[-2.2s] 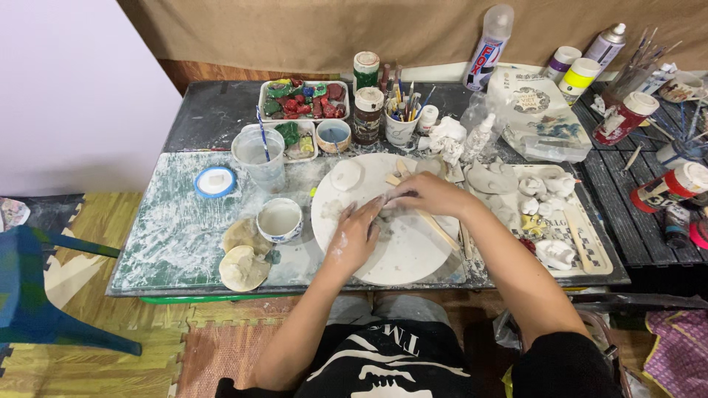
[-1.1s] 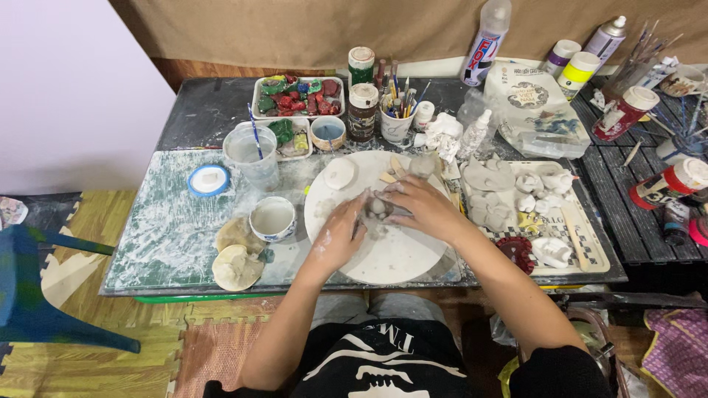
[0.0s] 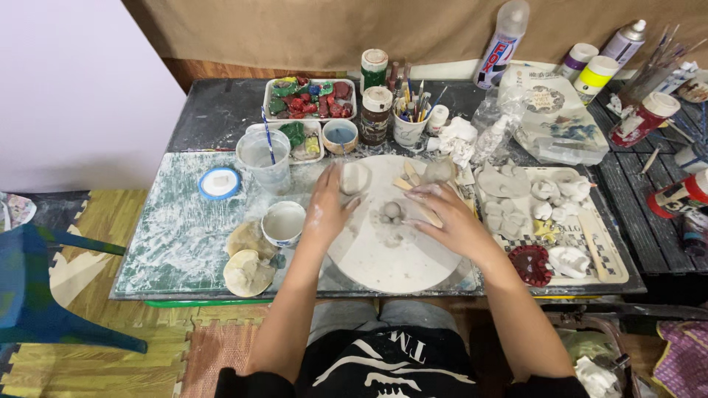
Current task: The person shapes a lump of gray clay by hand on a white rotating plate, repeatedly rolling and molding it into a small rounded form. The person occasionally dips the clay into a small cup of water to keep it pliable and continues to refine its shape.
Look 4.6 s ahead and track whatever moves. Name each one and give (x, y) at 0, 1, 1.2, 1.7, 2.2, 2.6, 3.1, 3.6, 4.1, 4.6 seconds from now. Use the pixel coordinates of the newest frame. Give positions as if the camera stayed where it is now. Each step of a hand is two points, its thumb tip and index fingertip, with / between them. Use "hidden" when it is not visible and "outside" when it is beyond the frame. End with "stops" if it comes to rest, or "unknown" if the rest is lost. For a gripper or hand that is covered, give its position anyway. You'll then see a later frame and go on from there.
flat white clay disc: (353, 177) (397, 230) (394, 229) (383, 233) (360, 224) (347, 191) (354, 190) (346, 191) (336, 191) (336, 191)
large gray clay lump: (439, 171) (439, 171) (439, 171) (439, 171) (439, 171) (439, 171) (438, 168) (419, 189) (282, 211) (277, 218)
left hand: (358, 199)/(337, 160) (394, 260)/(386, 206) (380, 233)/(382, 219) (377, 223)/(380, 231) (352, 215)/(354, 223) (353, 185)/(341, 183) (347, 198)/(333, 179) (376, 204)/(369, 178) (233, 231)/(235, 218) (234, 232)/(239, 221)
right hand: (412, 225)/(408, 195) (412, 223)/(404, 225) (411, 224)/(401, 229) (400, 228)/(386, 228) (372, 223)/(366, 226) (383, 206)/(378, 188) (430, 181)/(442, 161) (432, 170)/(416, 177) (289, 228)/(275, 198) (291, 223)/(269, 214)

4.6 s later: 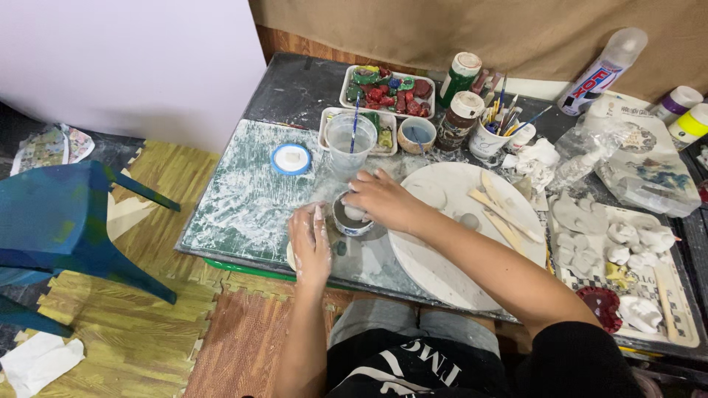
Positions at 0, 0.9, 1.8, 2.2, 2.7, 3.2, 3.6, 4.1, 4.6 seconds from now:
large gray clay lump: (354, 209) (373, 200) (357, 211) (352, 209) (377, 206) (405, 220) (465, 272) (434, 260) (427, 241)
left hand: (318, 215)/(321, 205) (323, 219)/(323, 203) (369, 237)/(333, 201) (371, 235)/(332, 202) (368, 236)/(331, 203) (370, 237)/(335, 201) (384, 238)/(349, 204) (441, 270)/(410, 261) (443, 263)/(408, 241)
right hand: (366, 217)/(347, 204) (387, 215)/(375, 186) (367, 224)/(352, 199) (364, 224)/(347, 202) (387, 226)/(385, 194) (415, 237)/(416, 203) (476, 299)/(482, 262) (441, 300)/(459, 269) (517, 271)/(524, 255)

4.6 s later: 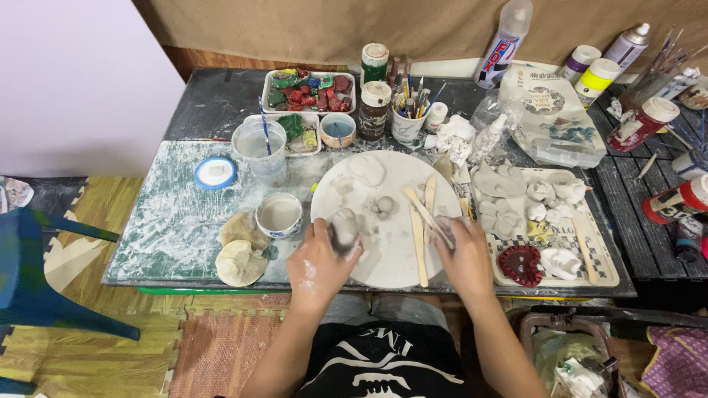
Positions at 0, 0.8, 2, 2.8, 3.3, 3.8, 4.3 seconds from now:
large gray clay lump: (345, 227) (334, 220) (338, 217) (337, 220) (336, 221) (332, 214) (337, 210)
wide wooden clay knife: (419, 245) (417, 238) (370, 217) (345, 213) (349, 209) (391, 213) (397, 253)
left hand: (361, 244)/(326, 230) (343, 236)/(318, 205) (343, 226)/(330, 206) (343, 226)/(329, 210) (342, 229)/(328, 213) (333, 209)/(324, 202) (333, 209)/(325, 200)
right hand: (437, 238)/(442, 222) (413, 256)/(435, 245) (387, 223)/(390, 223) (366, 201)/(364, 197) (366, 200)/(368, 196) (411, 211)/(425, 220) (407, 248)/(405, 236)

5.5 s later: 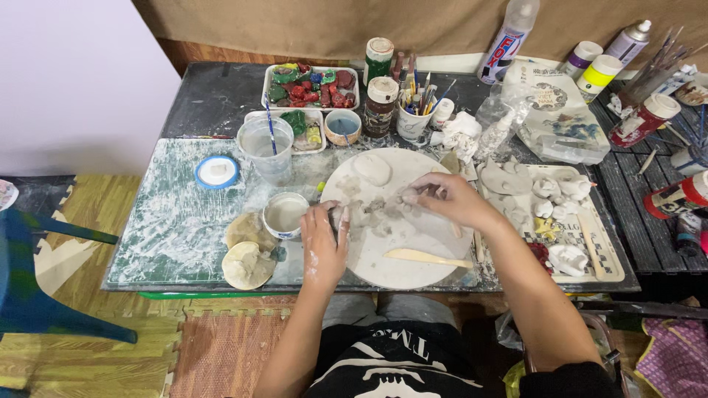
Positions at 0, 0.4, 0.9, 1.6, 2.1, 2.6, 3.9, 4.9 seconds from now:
small rounded gray clay piece: (410, 197) (423, 187) (425, 194) (423, 198) (421, 195) (422, 195) (433, 215) (424, 213)
large gray clay lump: (336, 217) (346, 201) (358, 180) stops
left hand: (347, 217)/(334, 202) (375, 224)/(369, 191) (417, 204)/(414, 181) (404, 204)/(408, 189) (380, 205)/(402, 188) (378, 208)/(397, 182) (429, 233)/(437, 189) (407, 193)/(426, 171)
right hand: (417, 201)/(412, 189) (434, 196)/(423, 179) (435, 204)/(424, 182) (430, 208)/(422, 186) (426, 208)/(423, 184) (428, 202)/(421, 182) (442, 210)/(424, 201) (446, 220)/(430, 195)

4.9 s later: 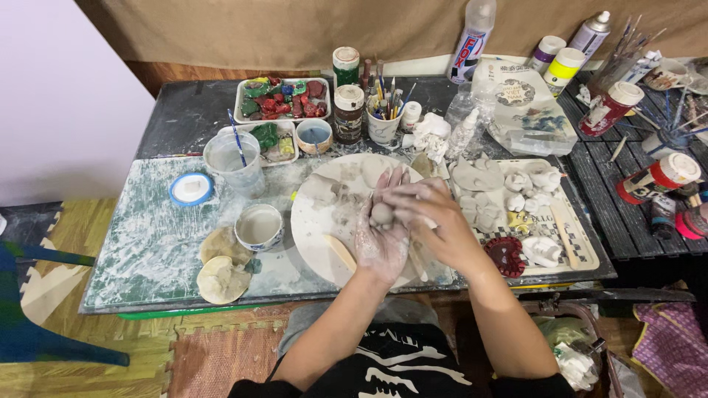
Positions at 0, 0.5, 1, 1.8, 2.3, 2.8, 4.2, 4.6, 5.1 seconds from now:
small rounded gray clay piece: (382, 214) (389, 210) (395, 215) (396, 214) (398, 216) (429, 212) (505, 195) (504, 200) (513, 200)
left hand: (370, 196)/(388, 173) (376, 195)/(395, 169) (384, 198)/(403, 172) (385, 198)/(404, 172) (383, 200)/(401, 174) (393, 202)/(413, 181) (405, 208)/(424, 190) (404, 208)/(424, 190) (361, 194)/(381, 166)
right hand: (406, 219)/(386, 197) (397, 225)/(396, 198) (410, 219)/(405, 202) (407, 226)/(408, 205) (403, 230)/(403, 203) (436, 226)/(437, 201) (494, 197)/(496, 187) (507, 186)/(505, 188) (526, 177)/(524, 167)

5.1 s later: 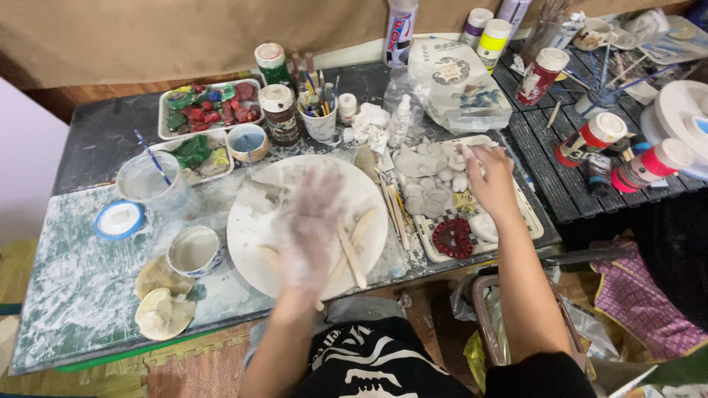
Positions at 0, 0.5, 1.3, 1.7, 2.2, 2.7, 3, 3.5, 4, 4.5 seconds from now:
large gray clay lump: (261, 196) (261, 196) (249, 198) (249, 199) (250, 199) (249, 201) (250, 202) (250, 216) (262, 218) (294, 200)
slim wooden sculpting tool: (360, 232) (360, 232) (360, 232) (360, 232) (360, 232) (360, 232) (360, 232) (360, 232) (337, 214) (340, 194)
left hand: (291, 206)/(314, 171) (290, 222)/(265, 183) (279, 214)/(254, 182) (282, 211)/(255, 182) (281, 213)/(254, 182) (279, 211)/(252, 183) (282, 215)/(249, 181) (281, 221)/(256, 204) (290, 216)/(268, 202) (311, 198)/(293, 183)
right hand: (469, 159)/(467, 149) (352, 273)/(349, 242) (331, 225)/(304, 199) (327, 229)/(303, 197) (326, 243)/(307, 199) (313, 238)/(297, 201) (310, 237)/(298, 192) (362, 210)/(370, 201) (376, 217)/(368, 207) (372, 192)/(366, 183)

